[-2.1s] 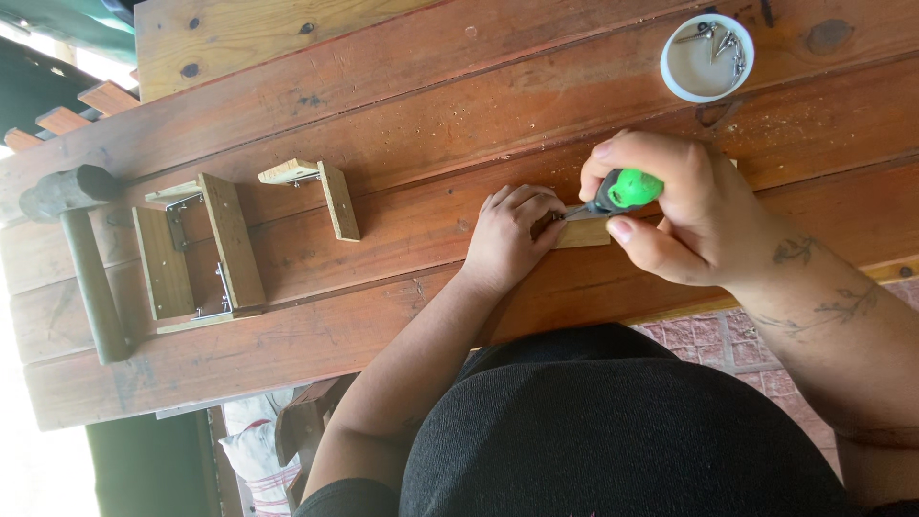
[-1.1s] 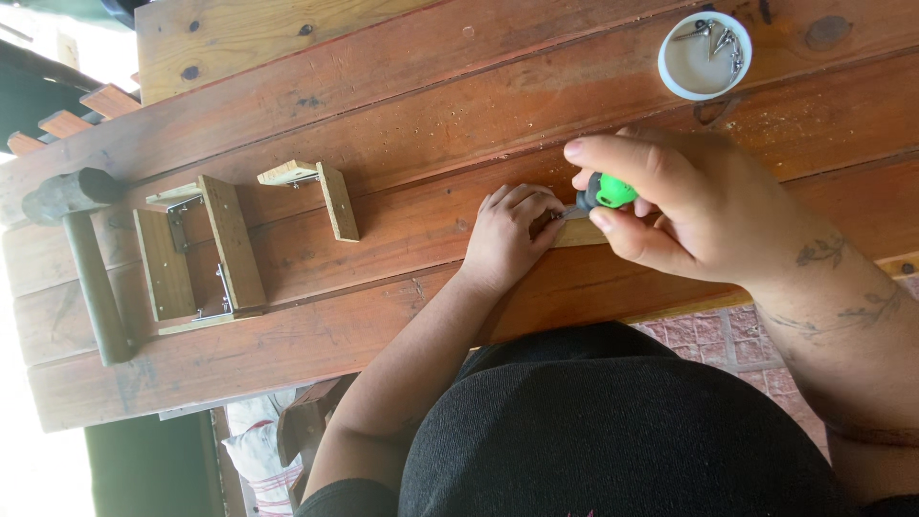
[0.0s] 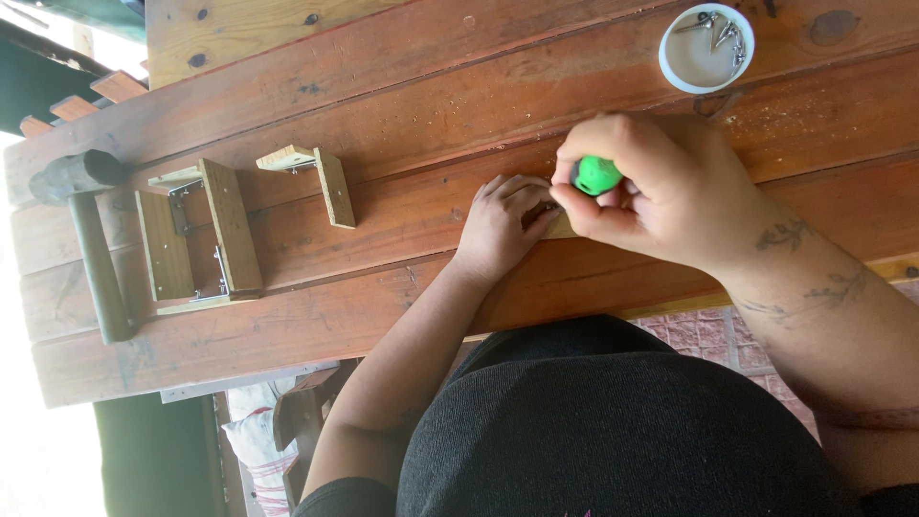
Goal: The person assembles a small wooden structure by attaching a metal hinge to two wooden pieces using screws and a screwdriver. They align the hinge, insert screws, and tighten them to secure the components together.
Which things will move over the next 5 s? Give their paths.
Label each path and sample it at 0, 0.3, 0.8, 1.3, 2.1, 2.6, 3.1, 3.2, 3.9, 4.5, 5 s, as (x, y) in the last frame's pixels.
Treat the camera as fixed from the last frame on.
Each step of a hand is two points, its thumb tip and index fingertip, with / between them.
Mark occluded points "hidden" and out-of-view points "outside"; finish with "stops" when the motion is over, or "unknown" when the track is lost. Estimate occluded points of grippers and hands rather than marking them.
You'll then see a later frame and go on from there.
green and black screwdriver: (586, 178) (586, 182) (587, 177) (582, 178) (575, 213) (618, 164) (716, 134) (710, 138) (699, 144) (683, 142) (649, 138)
wooden piece with metal bracket: (559, 225) (562, 224) (563, 225) (561, 223) (561, 221) (561, 220) (569, 215) (570, 218) (579, 217) stops
left hand: (557, 210)/(552, 201) (555, 211)/(555, 203) (557, 211)/(554, 205) (556, 212)/(553, 202) (549, 231)/(536, 206) (558, 230)/(557, 200) (572, 215)/(570, 189) (579, 212)/(577, 189) (585, 201)/(586, 194) stops
right hand: (559, 182)/(566, 158) (595, 185)/(573, 163) (582, 194)/(599, 160) (569, 195)/(602, 170) (530, 232)/(537, 221) (581, 163)/(602, 146) (697, 147)/(688, 155) (686, 148)/(680, 161) (698, 116)/(697, 126) (687, 118)/(684, 126) (612, 148)/(617, 145)

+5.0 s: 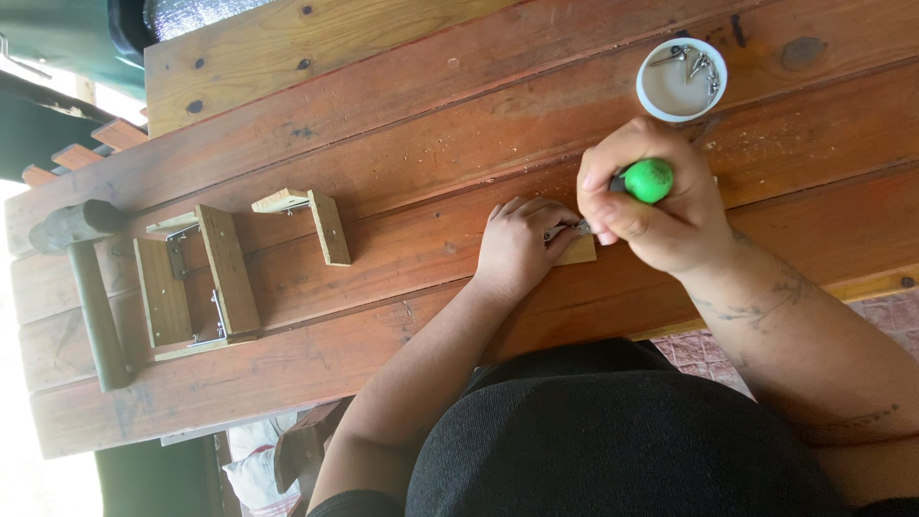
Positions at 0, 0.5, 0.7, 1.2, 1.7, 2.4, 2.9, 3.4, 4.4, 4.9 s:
green and black screwdriver: (626, 187) (609, 234) (633, 204) (639, 186) (691, 201) (633, 217) (666, 170) (743, 153) (753, 146) (753, 146)
wooden piece with metal bracket: (570, 248) (572, 253) (574, 249) (571, 249) (572, 250) (577, 250) (577, 248) (540, 254) (534, 235) (522, 230)
wooden piece with drilled holes: (653, 212) (653, 212) (653, 212) (653, 212) (653, 212) (653, 212) (653, 212) (653, 212) (673, 204) (583, 234)
left hand: (577, 231)/(574, 224) (572, 232)/(567, 224) (576, 233)/(573, 221) (579, 232)/(575, 223) (575, 232)/(573, 224) (579, 233)/(574, 224) (583, 235)/(573, 225) (535, 290)/(524, 218) (530, 259)/(517, 201) (525, 259)/(502, 192)
right hand: (591, 197)/(596, 194) (671, 247)/(575, 233) (686, 228)/(596, 200) (642, 202)/(643, 171) (706, 226)/(669, 244) (645, 222)/(607, 210) (707, 163)/(661, 146) (698, 162)/(718, 123) (657, 233)/(665, 177) (579, 260)/(577, 209)

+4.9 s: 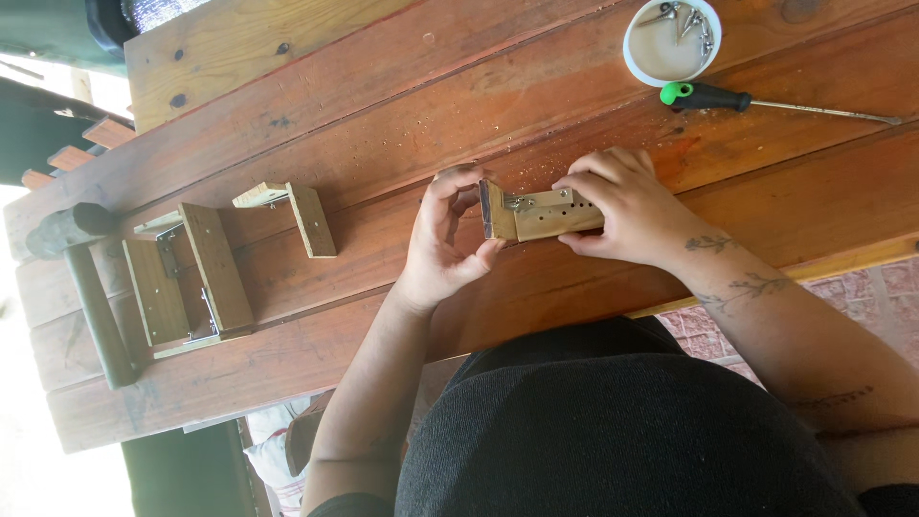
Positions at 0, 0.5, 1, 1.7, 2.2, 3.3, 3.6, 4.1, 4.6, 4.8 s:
wooden piece with metal bracket: (498, 211) (491, 208) (491, 229) (499, 216) stops
left hand: (502, 241)/(474, 172) (497, 236)/(470, 174) (526, 245)/(511, 173) (529, 259)/(503, 190) (524, 249)/(497, 199) (520, 245)/(498, 203) (516, 243)/(500, 204) (515, 242)/(504, 201) (519, 238)/(509, 192) (518, 241)/(513, 192)
right hand: (566, 238)/(561, 184) (561, 225)/(552, 178) (561, 211)/(557, 188) (559, 202)/(560, 189) (562, 201)/(561, 189) (561, 198)/(558, 181) (560, 195)/(556, 179) (561, 194)/(556, 178) (728, 67)/(722, 60) (741, 30)/(734, 24)

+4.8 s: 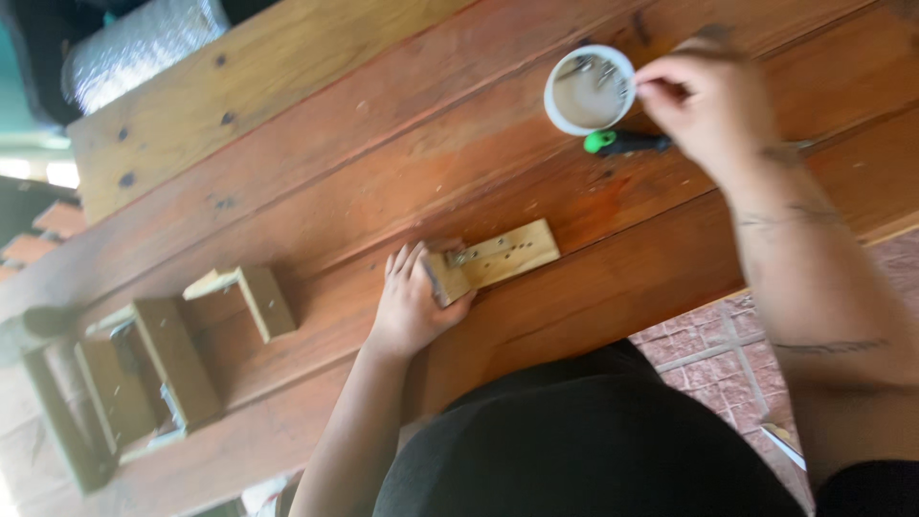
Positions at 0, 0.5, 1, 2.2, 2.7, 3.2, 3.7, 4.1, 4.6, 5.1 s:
small metal screw: hidden hidden (600, 84) (481, 243) (475, 249) stops
left hand: (469, 295)/(457, 250) (467, 293)/(458, 254) (467, 294)/(459, 255) (472, 298)/(436, 260) stops
right hand: (642, 82)/(634, 78) (611, 82)/(612, 73) (610, 90)/(608, 75) (484, 248)/(477, 248) (482, 252)/(478, 249) (488, 249)/(484, 247) (478, 253)/(470, 249) (475, 264)/(472, 250) (476, 260)/(479, 252) (483, 260)/(478, 249)

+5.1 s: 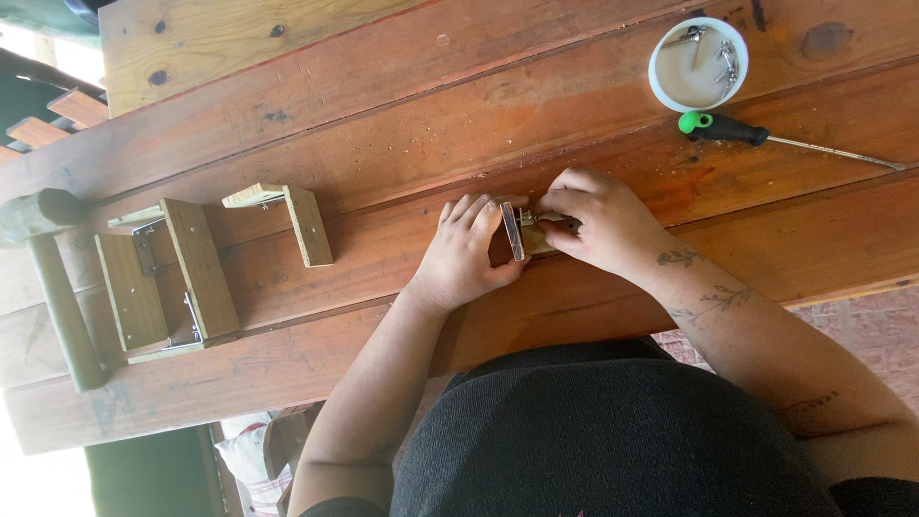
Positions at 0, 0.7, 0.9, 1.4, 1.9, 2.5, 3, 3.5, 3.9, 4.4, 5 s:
green and black screwdriver: (764, 136) (764, 136) (764, 136) (766, 125) (645, 174) (613, 165) (605, 175) (581, 200) (576, 188) (578, 187) (570, 177)
left hand: (518, 263)/(505, 220) (517, 265)/(508, 221) (519, 259)/(515, 211) (526, 255)/(522, 209) (526, 257)/(521, 204) (526, 255)/(521, 205) (523, 259)/(514, 207) (523, 256)/(510, 210) stops
right hand: (544, 225)/(542, 212) (545, 222)/(545, 206) (627, 167)/(629, 146) (744, 132)/(754, 109) (662, 165)/(691, 107) (613, 169)/(655, 120) (590, 174)/(610, 148) (550, 208)/(569, 161) (542, 200)/(566, 128) (538, 185)/(553, 113) (551, 188)/(553, 123)

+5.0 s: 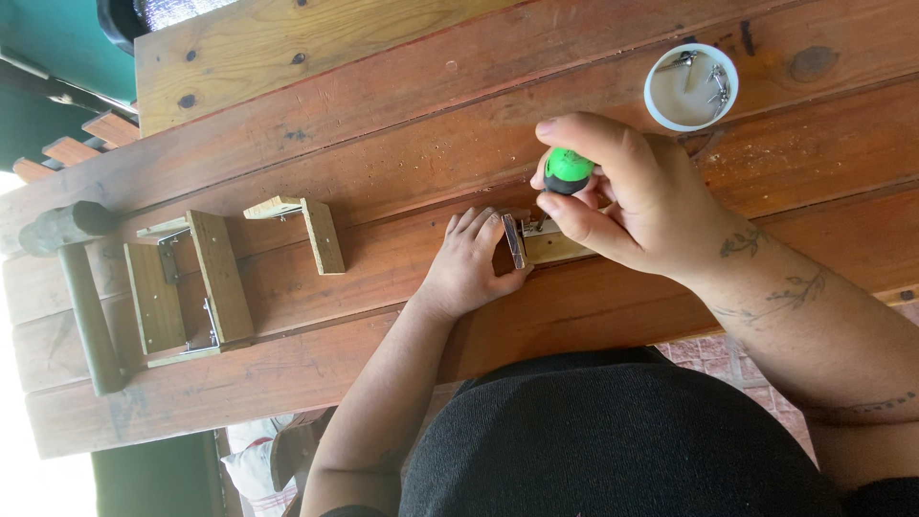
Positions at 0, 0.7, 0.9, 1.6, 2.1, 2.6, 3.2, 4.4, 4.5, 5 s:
green and black screwdriver: (561, 180) (551, 196) (540, 207) (560, 181) (556, 195) (579, 199) (554, 204) (571, 202) (565, 203) (576, 214)
right hand: (549, 195)/(548, 135) (550, 207)/(524, 150) (530, 222)/(514, 173) (552, 189)/(536, 138) (541, 203)/(543, 158) (538, 202)/(553, 177) (549, 223)/(520, 170) (545, 207)/(541, 163) (541, 218)/(534, 173) (534, 222)/(547, 205)

